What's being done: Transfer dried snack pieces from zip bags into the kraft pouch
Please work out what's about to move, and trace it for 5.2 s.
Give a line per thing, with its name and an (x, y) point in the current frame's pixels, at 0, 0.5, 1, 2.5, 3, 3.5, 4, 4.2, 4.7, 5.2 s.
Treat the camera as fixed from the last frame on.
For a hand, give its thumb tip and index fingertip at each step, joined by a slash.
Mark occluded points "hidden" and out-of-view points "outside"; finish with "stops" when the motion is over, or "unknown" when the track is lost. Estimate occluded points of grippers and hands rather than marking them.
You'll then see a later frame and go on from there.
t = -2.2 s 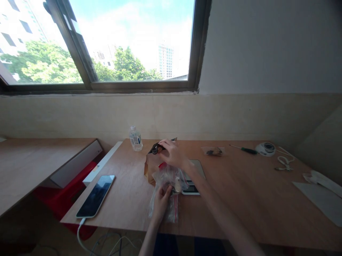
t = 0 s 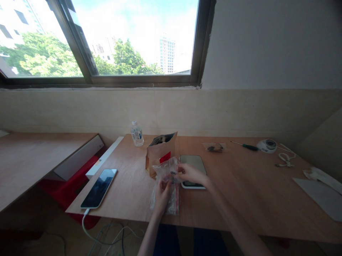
clear zip bag with red seal: (167, 171) (172, 171) (174, 173) (188, 166) (174, 179) (171, 185) (171, 185) (171, 185) hidden hidden
clear zip bag with red seal: (215, 148) (215, 148) (215, 148) (215, 148) (215, 148) (215, 148) (213, 147) (224, 158) (203, 216) (190, 202)
brown and tan dried snack piece: (174, 174) (180, 174) (172, 130) hidden hidden hidden hidden hidden hidden hidden
left hand: (171, 181)/(170, 176) (170, 179)/(171, 178) (171, 181)/(172, 182) (168, 177)/(169, 170) (153, 189)/(154, 183) (159, 191)/(165, 179) (160, 192)/(172, 180) (160, 190)/(171, 178) (193, 201)/(194, 202) (189, 192)/(190, 194)
right hand: (175, 177)/(175, 175) (178, 175)/(180, 174) (175, 135)/(176, 132) (197, 160)/(194, 162) (182, 173)/(179, 175) (205, 155)/(203, 151) (216, 150)/(214, 151) (235, 159)/(233, 158) (210, 184)/(213, 177) (193, 194)/(190, 197)

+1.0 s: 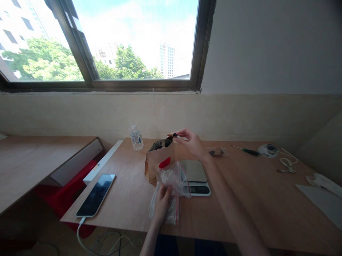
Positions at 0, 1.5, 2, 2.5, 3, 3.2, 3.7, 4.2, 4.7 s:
clear zip bag with red seal: (174, 178) (188, 172) (174, 185) (171, 191) (171, 191) (171, 191) hidden hidden hidden
clear zip bag with red seal: (217, 152) (217, 152) (217, 152) (217, 152) (214, 152) (226, 164) (208, 239) (196, 221) (198, 225)
left hand: (171, 187)/(172, 189) (168, 184)/(169, 176) (152, 196)/(153, 190) (159, 198)/(164, 185) (159, 199)/(171, 186) (160, 197)/(170, 185) (194, 211)/(194, 211) (189, 201)/(191, 202) (191, 202)/(192, 206)
right hand: (175, 140)/(176, 138) (197, 166)/(194, 168) (182, 179)/(179, 182) (206, 160)/(204, 156) (216, 155)/(214, 156) (236, 165)/(234, 163) (211, 193)/(214, 184) (194, 204)/(190, 206) (195, 203)/(190, 206)

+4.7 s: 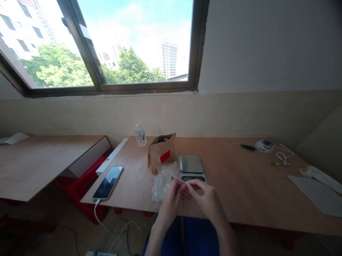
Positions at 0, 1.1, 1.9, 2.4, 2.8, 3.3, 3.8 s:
clear zip bag with red seal: (184, 189) (190, 194) (173, 184) (173, 177) (170, 175) stops
dark round dried snack piece: hidden hidden (177, 173) (178, 165) (178, 146) (158, 140) hidden
left hand: (185, 185)/(187, 188) (181, 190)/(174, 179) (167, 180)/(171, 174) (165, 172)/(170, 169) (164, 176)/(168, 174) (165, 178)/(168, 174) (166, 179)/(169, 174)
right hand: (188, 185)/(184, 187) (202, 181)/(201, 178) (171, 180)/(174, 170) (173, 170)/(176, 161) (175, 145)/(174, 142) (159, 140)/(156, 143) (171, 156)/(167, 159)

